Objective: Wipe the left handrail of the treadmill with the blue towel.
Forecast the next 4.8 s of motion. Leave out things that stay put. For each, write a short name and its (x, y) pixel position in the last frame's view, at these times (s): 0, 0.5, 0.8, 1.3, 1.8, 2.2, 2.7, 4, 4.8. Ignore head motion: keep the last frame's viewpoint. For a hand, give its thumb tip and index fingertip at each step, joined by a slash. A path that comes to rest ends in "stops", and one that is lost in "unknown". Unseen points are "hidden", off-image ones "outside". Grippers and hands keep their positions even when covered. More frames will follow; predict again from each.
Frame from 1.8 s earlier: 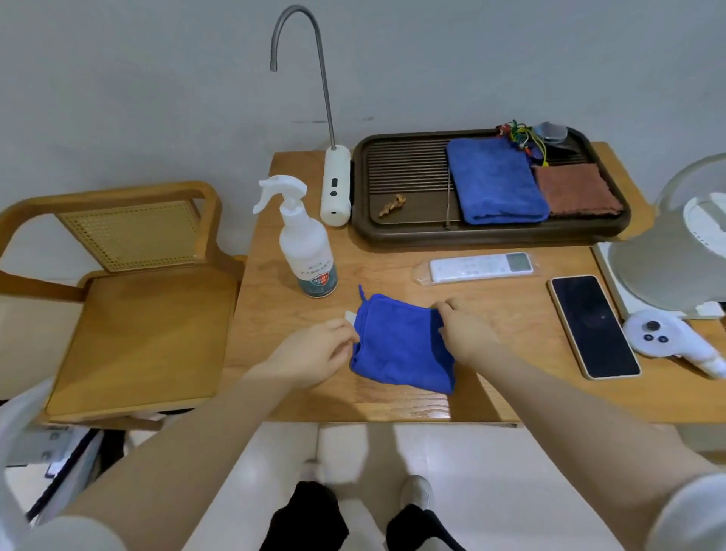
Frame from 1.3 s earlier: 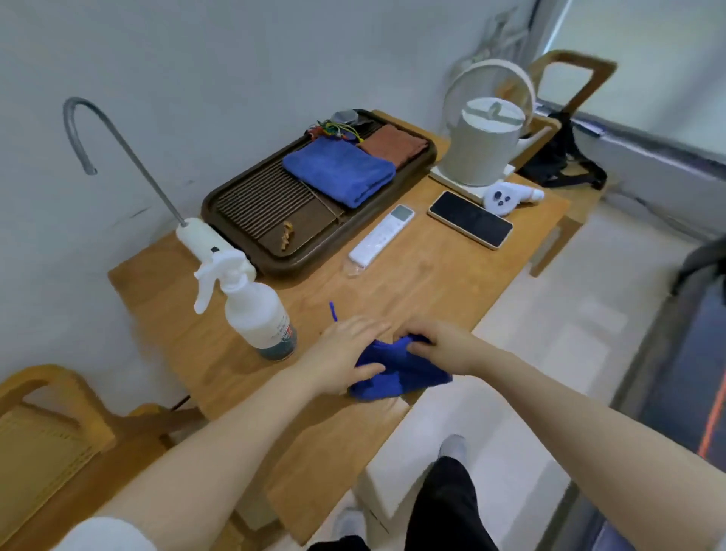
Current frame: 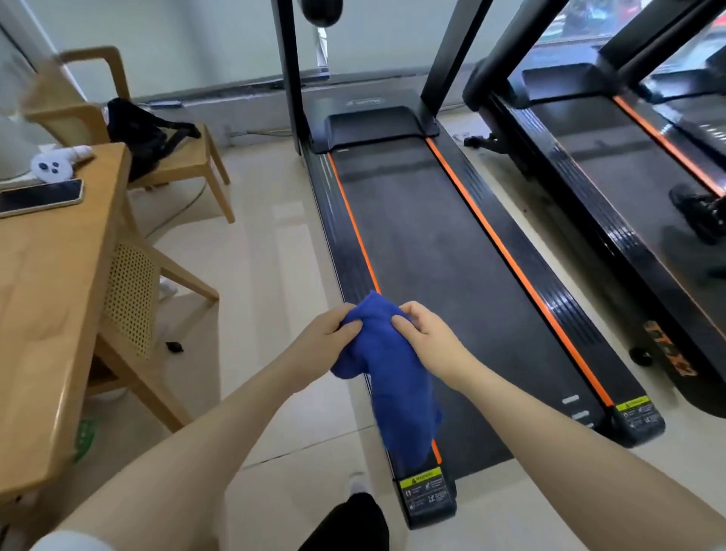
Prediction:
bright blue towel: (388, 369) (377, 219) (425, 182) (465, 2) outside outside outside outside outside
left hand: (358, 321)/(374, 324) (340, 183)/(354, 173) (378, 186)/(400, 173) (459, 3)/(463, 9) outside outside outside outside outside
right hand: (393, 314)/(389, 325) (413, 242)/(410, 243) (433, 155)/(423, 160) outside outside outside outside outside outside

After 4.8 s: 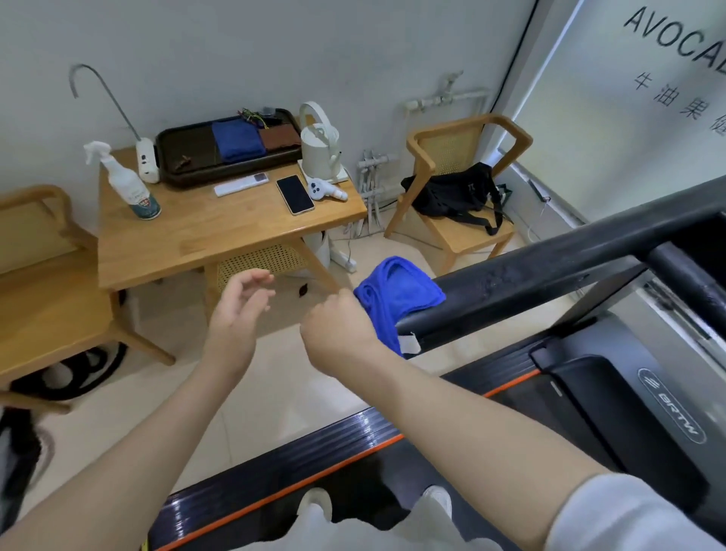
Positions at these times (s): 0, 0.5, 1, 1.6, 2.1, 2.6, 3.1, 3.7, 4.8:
bright blue towel: (395, 295) (449, 287) (401, 344) (426, 321) (486, 275) (484, 269) (518, 259) (551, 250) (539, 256)
left hand: (265, 291)/(272, 274) (268, 305)/(281, 291) (345, 324)/(361, 298) (357, 338)/(374, 304) (382, 336)/(380, 308) (415, 336)/(396, 299) (447, 327)/(412, 292) (448, 325)/(417, 286) (463, 301)/(417, 290)
right hand: (316, 324)/(319, 328) (361, 274)/(378, 292) (358, 359)/(393, 330) (386, 333)/(400, 302) (406, 257)/(422, 279) (404, 265)/(429, 278) (445, 251)/(454, 261) (509, 227)/(532, 244) (480, 259)/(487, 268)

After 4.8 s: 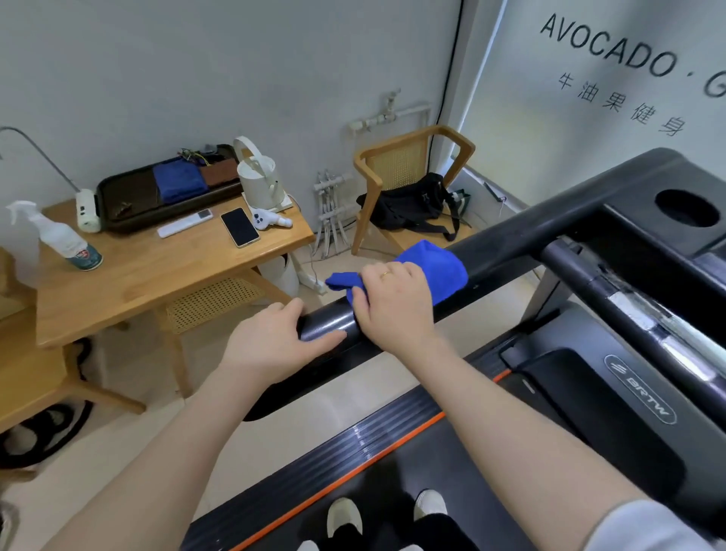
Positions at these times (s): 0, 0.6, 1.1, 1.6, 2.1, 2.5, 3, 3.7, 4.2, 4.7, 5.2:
bright blue towel: (420, 273) (526, 222) (484, 235) (471, 247) (323, 339) (385, 322) (366, 335) (471, 279) (522, 255) (486, 249) (552, 202)
left hand: (343, 328)/(307, 320) (433, 275)/(415, 248) (433, 276)/(407, 254) (377, 278)/(375, 256) (258, 335)/(270, 330) (270, 336)/(280, 323) (271, 336)/(286, 318) (333, 307)/(339, 287) (401, 285)/(409, 256) (412, 279)/(417, 256) (464, 277)/(447, 239)
right hand: (362, 283)/(375, 289) (477, 214)/(489, 226) (441, 251)/(441, 252) (420, 249)/(428, 264) (272, 366)/(286, 346) (367, 322)/(409, 315) (347, 332)/(394, 332) (458, 278)/(493, 276) (507, 246)/(538, 251) (438, 261)/(446, 236) (490, 195)/(503, 218)

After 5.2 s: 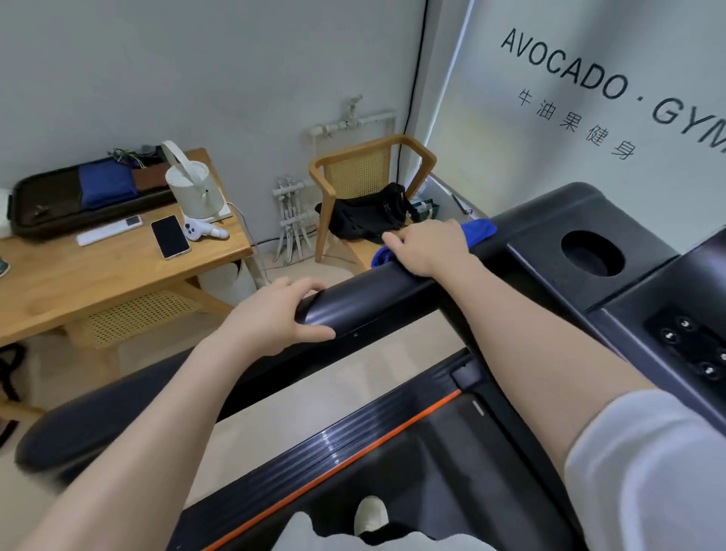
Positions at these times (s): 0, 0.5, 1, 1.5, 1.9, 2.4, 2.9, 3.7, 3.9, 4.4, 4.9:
bright blue towel: (454, 239) (417, 247) (412, 256) (463, 227) (485, 222) (522, 203) (529, 202) (588, 192) (559, 195) (552, 201) (529, 214)
left hand: (337, 327)/(330, 278) (336, 330)/(323, 288) (339, 331)/(325, 292) (379, 296)/(366, 247) (433, 269)/(423, 232) (489, 261)/(476, 210) (487, 260)/(477, 206) (492, 257)/(482, 209) (489, 259)/(480, 212) stops
right hand: (386, 229)/(406, 252) (384, 240)/(404, 256) (361, 250)/(371, 272) (444, 218)/(451, 237) (438, 225)/(448, 235) (496, 190)/(504, 211) (493, 202)/(494, 209) (592, 185)/(592, 190) (546, 192)/(549, 206) (535, 212)/(536, 210) (514, 225)/(513, 214)

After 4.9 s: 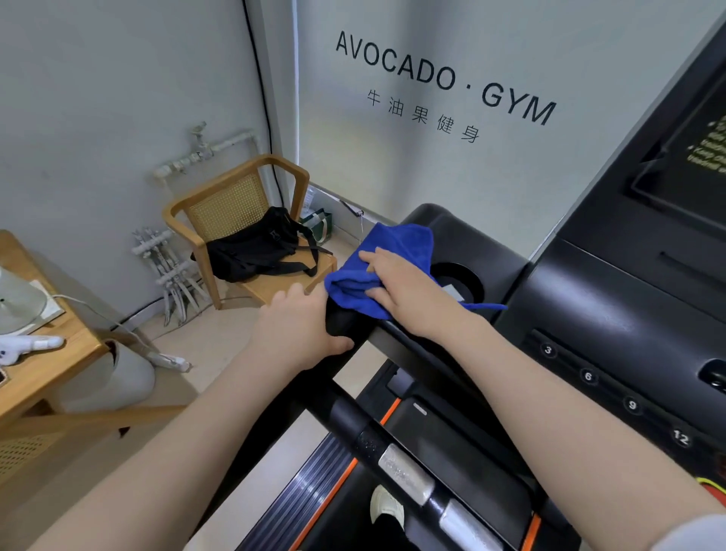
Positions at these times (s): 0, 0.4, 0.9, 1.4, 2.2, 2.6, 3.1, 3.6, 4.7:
bright blue towel: (380, 264) (427, 220) (451, 256) (462, 262) (464, 278) (412, 251) (417, 290) (426, 230) (433, 294)
left hand: (353, 331)/(327, 274) (362, 326)/(344, 259) (363, 325)/(343, 261) (364, 326)/(343, 261) (362, 325)/(343, 262) (364, 327)/(343, 258) (364, 328)/(343, 262) (362, 325)/(346, 259) (364, 327)/(354, 263)
right hand: (368, 282)/(365, 265) (431, 220)/(428, 211) (452, 268)/(424, 262) (443, 287)/(439, 286) (445, 291)/(440, 298) (365, 287)/(364, 248) (383, 326)/(372, 328) (386, 242)/(378, 229) (387, 303)/(396, 274)

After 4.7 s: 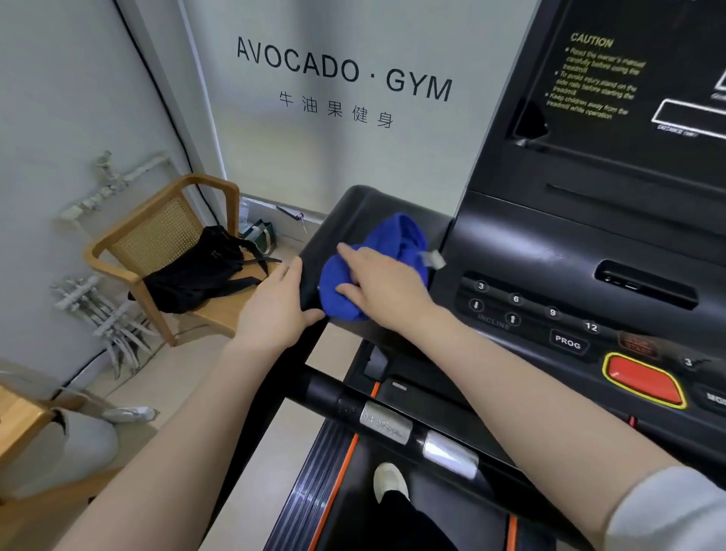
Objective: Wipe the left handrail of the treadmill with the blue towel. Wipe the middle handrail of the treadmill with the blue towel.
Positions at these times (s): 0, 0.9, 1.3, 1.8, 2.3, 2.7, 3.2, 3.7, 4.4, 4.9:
bright blue towel: (377, 261) (349, 312) (308, 360) (337, 405) (357, 417) (393, 430) (406, 423) (329, 405) (317, 426) (264, 398)
left hand: (322, 308)/(299, 251) (263, 374)/(251, 317) (256, 412)/(227, 335) (256, 408)/(225, 332) (258, 412)/(227, 335) (293, 410)/(314, 372) (255, 409)/(243, 338) (265, 403)/(255, 327) (212, 370)/(241, 336) (208, 373)/(241, 339)
right hand: (338, 279)/(340, 252) (339, 267)/(360, 270) (261, 375)/(298, 323) (301, 415)/(342, 394) (321, 378)/(353, 383) (342, 392)/(370, 391) (392, 431)/(384, 397) (274, 409)/(310, 388) (263, 374)/(282, 368) (207, 419)/(261, 366)

